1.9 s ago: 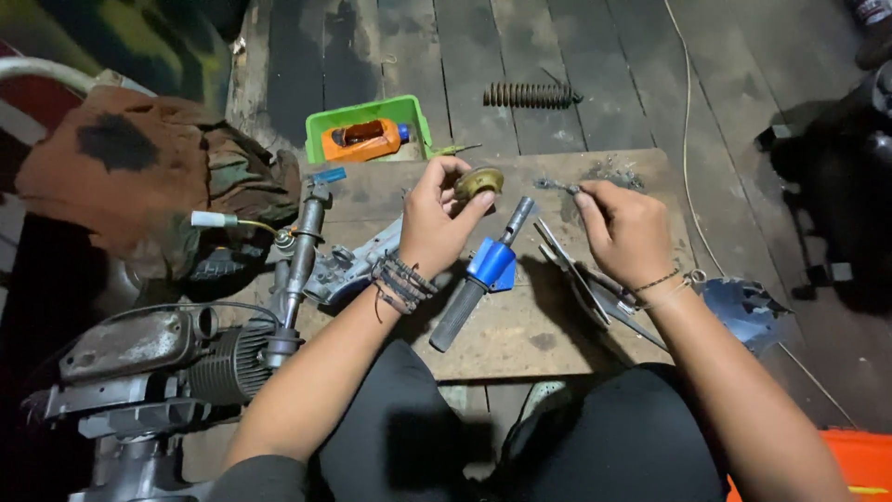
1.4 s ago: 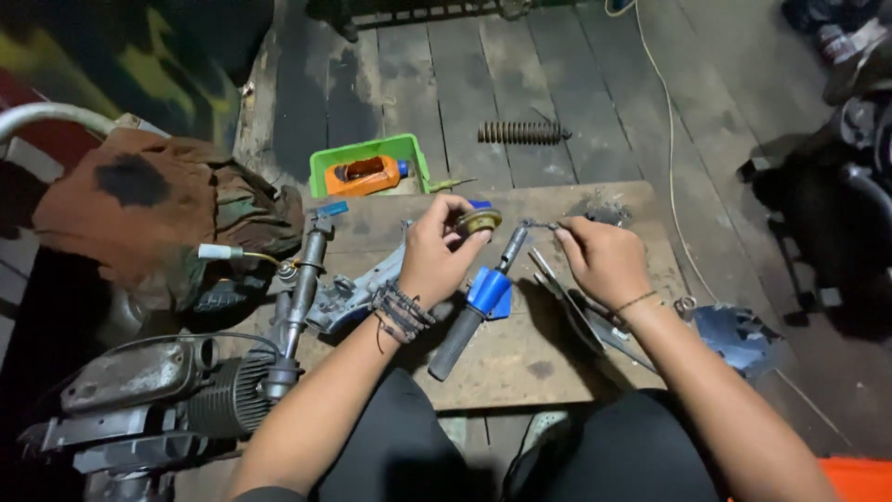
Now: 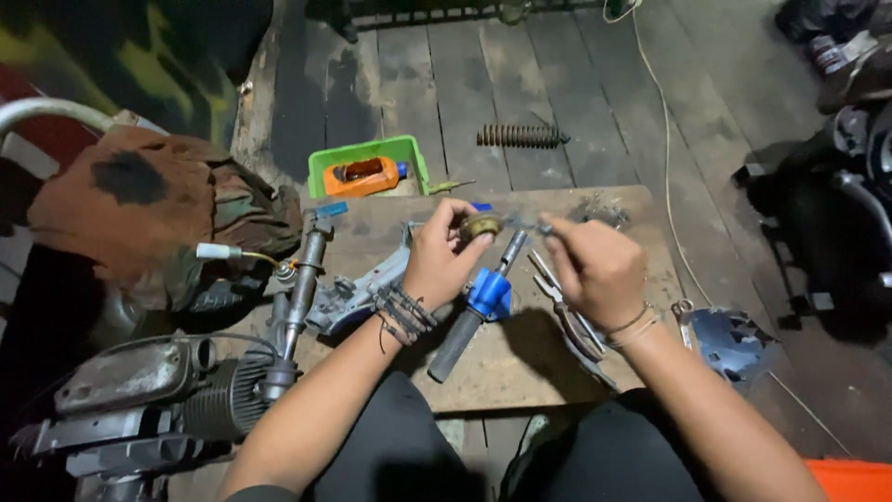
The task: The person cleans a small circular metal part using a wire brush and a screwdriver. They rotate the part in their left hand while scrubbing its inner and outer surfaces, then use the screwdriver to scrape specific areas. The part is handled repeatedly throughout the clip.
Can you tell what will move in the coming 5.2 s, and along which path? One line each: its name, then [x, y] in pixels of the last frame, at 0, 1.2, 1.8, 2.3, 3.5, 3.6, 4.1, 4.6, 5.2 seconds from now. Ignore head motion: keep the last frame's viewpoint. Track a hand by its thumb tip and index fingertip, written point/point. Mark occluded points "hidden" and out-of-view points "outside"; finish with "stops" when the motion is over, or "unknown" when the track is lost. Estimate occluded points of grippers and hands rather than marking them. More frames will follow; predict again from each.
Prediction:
left hand: [489, 236]/[473, 214] [491, 248]/[479, 223] [493, 240]/[475, 216] [480, 225]/[458, 199] [492, 243]/[474, 219] [485, 239]/[469, 216] [487, 242]/[466, 218] [481, 227]/[456, 211] [495, 246]/[470, 227]

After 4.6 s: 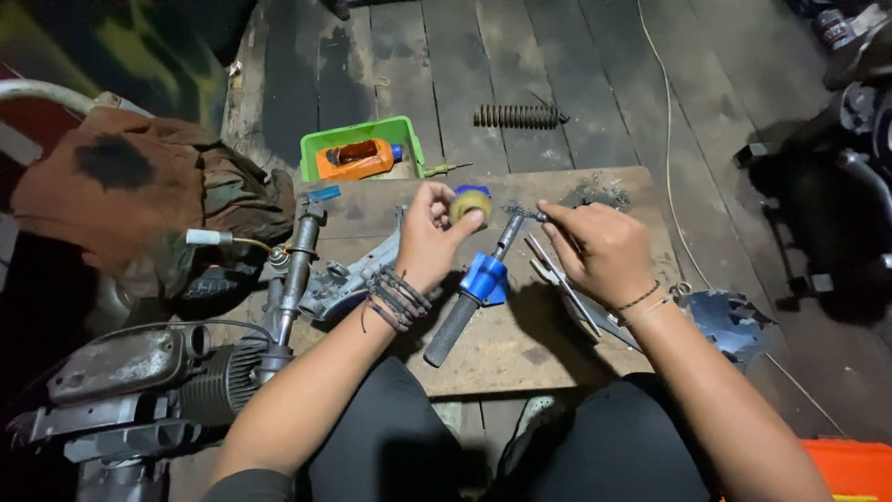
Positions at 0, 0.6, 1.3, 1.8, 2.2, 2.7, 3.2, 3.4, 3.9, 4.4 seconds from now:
small round yellowish metal part: [470, 209] [485, 222] [465, 205] [465, 204] [471, 207] [454, 196] [448, 193] [467, 203] [477, 213] [475, 209]
small wire brush: [535, 215] [526, 218] [523, 229] [525, 223] [521, 218] [518, 225] [526, 223] [538, 206] [522, 211] [548, 206]
left hand: [477, 211]/[452, 195] [492, 230]/[467, 211] [474, 208]/[445, 196] [474, 209]/[445, 196] [482, 217]/[454, 201] [464, 198]/[434, 184] [460, 199]/[430, 188] [477, 208]/[448, 194] [492, 221]/[462, 204] [482, 214]/[457, 202]
right hand: [550, 225]/[544, 210] [542, 224]/[533, 210] [543, 234]/[534, 227] [547, 231]/[536, 219] [538, 231]/[528, 216] [538, 232]/[530, 222] [543, 231]/[536, 219] [552, 221]/[543, 201] [544, 226]/[528, 204] [559, 221]/[547, 199]

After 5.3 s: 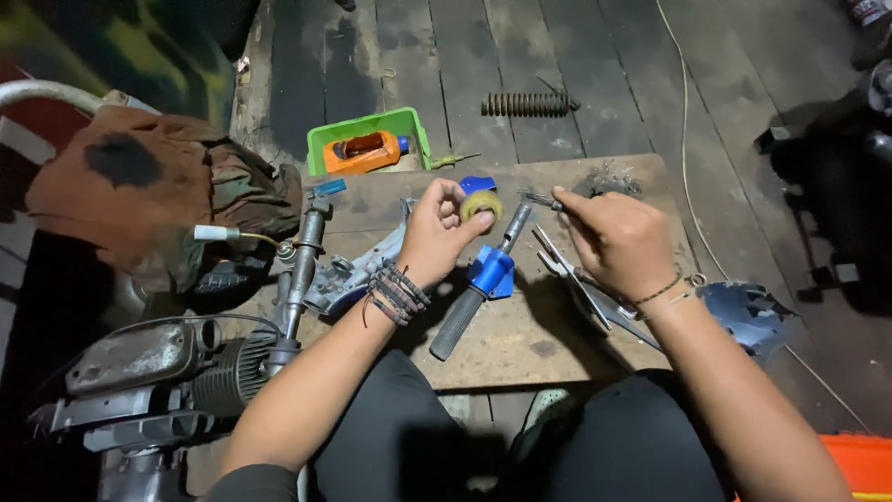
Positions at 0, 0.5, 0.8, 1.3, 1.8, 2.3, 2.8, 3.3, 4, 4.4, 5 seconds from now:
small round yellowish metal part: [481, 209] [472, 201] [493, 224] [507, 236] [511, 227] [487, 208] [429, 162] [476, 205] [504, 246] [508, 235] [490, 240]
small wire brush: [552, 204] [547, 201] [558, 182] [527, 202] [534, 197] [544, 191] [526, 233] [528, 207] [554, 195] [570, 195] [532, 224]
left hand: [487, 215]/[464, 197] [475, 207]/[451, 188] [497, 231]/[478, 208] [512, 241]/[493, 217] [511, 234]/[506, 216] [494, 217]/[486, 226] [434, 171]/[436, 176] [490, 216]/[477, 217] [504, 259]/[492, 255] [516, 254]/[508, 249] [493, 259]/[472, 259]
right hand: [570, 213]/[557, 196] [562, 215]/[552, 199] [581, 191]/[569, 192] [533, 215]/[535, 220] [533, 210]/[532, 217] [563, 199]/[550, 205] [538, 241]/[545, 238] [544, 217]/[547, 212] [526, 232]/[540, 224] [532, 219]/[558, 218] [547, 215]/[566, 244]

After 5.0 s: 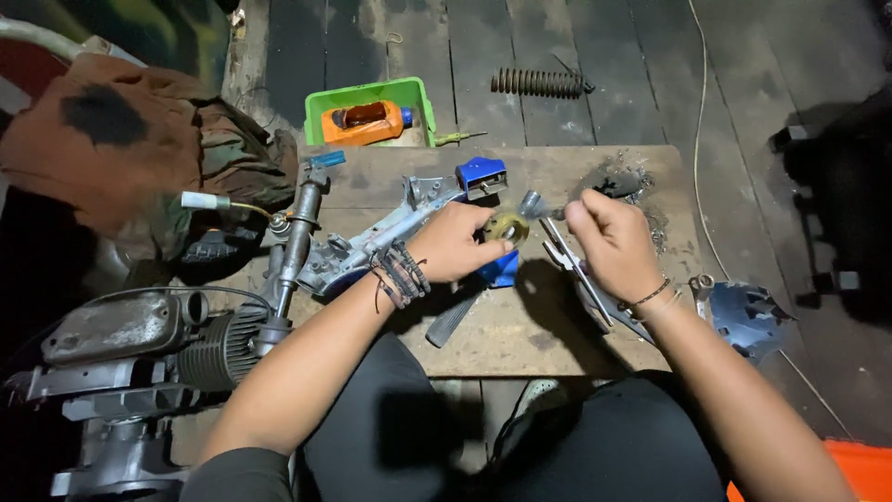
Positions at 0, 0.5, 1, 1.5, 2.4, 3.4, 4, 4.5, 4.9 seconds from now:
small round yellowish metal part: [507, 229] [511, 223] [504, 222] [512, 252] [551, 279] [532, 245] [520, 204] [521, 227] [523, 230]
small wire brush: [555, 215] [566, 208] [602, 201] [560, 317] [560, 317] [560, 317] [560, 317] hidden hidden
long thin screwdriver shaft: [577, 269] [577, 269] [577, 269] [597, 308] [586, 310] [554, 254] [607, 244] [641, 248] [664, 243]
left hand: [509, 248]/[486, 247] [510, 241]/[491, 234] [498, 233]/[502, 216] [505, 262]/[498, 250] [544, 291]/[540, 270] [523, 257]/[515, 242] [520, 214]/[511, 190] [509, 243]/[524, 211] [512, 242]/[521, 219]
right hand: [569, 207]/[586, 239] [583, 205]/[591, 224] [613, 198]/[630, 218] [579, 267]/[590, 258] [605, 275]/[613, 274] [567, 269]/[573, 253] [595, 236]/[602, 232] [607, 235]/[595, 227] [617, 232]/[603, 232]

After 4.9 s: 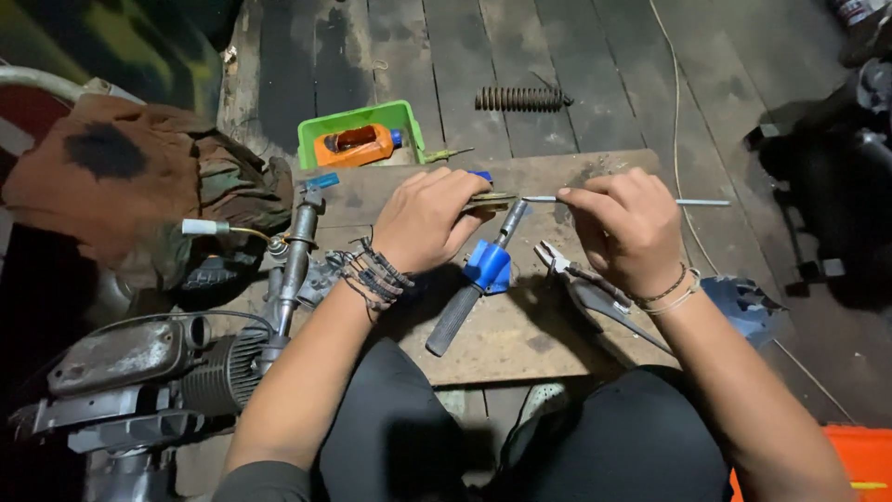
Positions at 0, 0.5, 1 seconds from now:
left hand: [477, 214]/[485, 190] [484, 222]/[481, 200] [490, 227]/[487, 206]
right hand: [577, 194]/[564, 195] [567, 197]/[551, 197] [557, 202]/[541, 203]

